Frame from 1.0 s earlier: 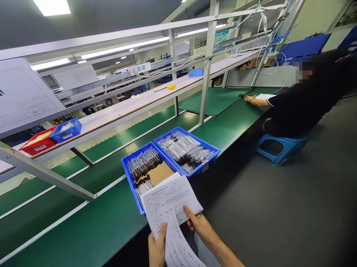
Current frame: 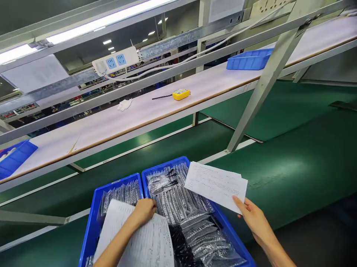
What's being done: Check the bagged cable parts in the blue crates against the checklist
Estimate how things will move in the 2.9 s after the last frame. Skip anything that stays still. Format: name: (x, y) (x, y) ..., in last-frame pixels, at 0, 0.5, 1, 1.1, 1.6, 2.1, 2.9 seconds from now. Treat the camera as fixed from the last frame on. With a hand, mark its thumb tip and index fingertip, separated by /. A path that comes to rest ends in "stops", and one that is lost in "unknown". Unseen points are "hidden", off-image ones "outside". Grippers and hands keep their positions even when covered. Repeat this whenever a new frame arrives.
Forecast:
folded white checklist sheet: (216, 185) (209, 180) (208, 180) (208, 180) (198, 178) (185, 177) (178, 179)
white checklist sheet: (137, 239) (158, 206) (158, 206) (156, 206) (155, 204) (153, 205) (158, 212)
small bunch of bagged black cables: (162, 179) (168, 174) (167, 176) (167, 175) (161, 174) (158, 176) (164, 179)
left hand: (156, 207)/(157, 209) (172, 187)/(170, 171) (169, 182)/(170, 179) (168, 181)/(169, 179) (164, 179)/(164, 178) (162, 179)/(162, 179) (165, 184)/(166, 173)
right hand: (233, 196)/(229, 195) (226, 187)/(221, 187) (225, 185)/(220, 185) (224, 185)/(220, 184) (212, 182)/(208, 182) (195, 176)/(193, 177) (184, 173)/(185, 166)

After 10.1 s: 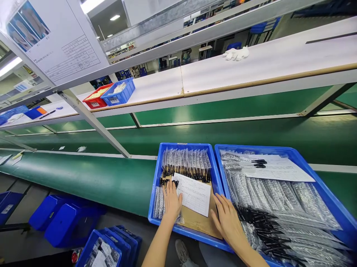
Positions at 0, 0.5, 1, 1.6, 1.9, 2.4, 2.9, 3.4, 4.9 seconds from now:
left hand: (180, 194)/(174, 183) (184, 218)/(182, 216) (185, 219)/(182, 216) (187, 215)/(184, 211) (187, 215)/(185, 215) (188, 219)/(186, 218) (174, 207)/(171, 201) (176, 207)/(179, 207) (164, 164)/(167, 162)
right hand: (213, 210)/(212, 196) (216, 208)/(213, 197) (216, 208)/(213, 200) (215, 208)/(213, 202) (215, 208)/(213, 203) (214, 211)/(213, 205) (194, 207)/(191, 197) (191, 207)/(186, 198) (216, 196)/(215, 190)

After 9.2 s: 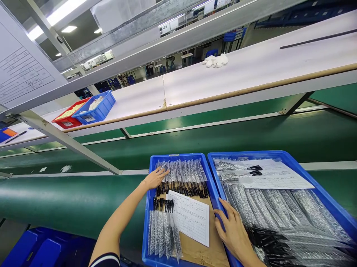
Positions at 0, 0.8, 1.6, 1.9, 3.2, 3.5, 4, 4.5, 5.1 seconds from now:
left hand: (162, 182)/(163, 180) (154, 179)/(157, 177) (162, 183)/(162, 176) (163, 183)/(161, 178) (176, 180)/(179, 178) (183, 180)/(187, 176) (190, 181)/(196, 176) (169, 202)/(170, 198) (149, 254)/(150, 243)

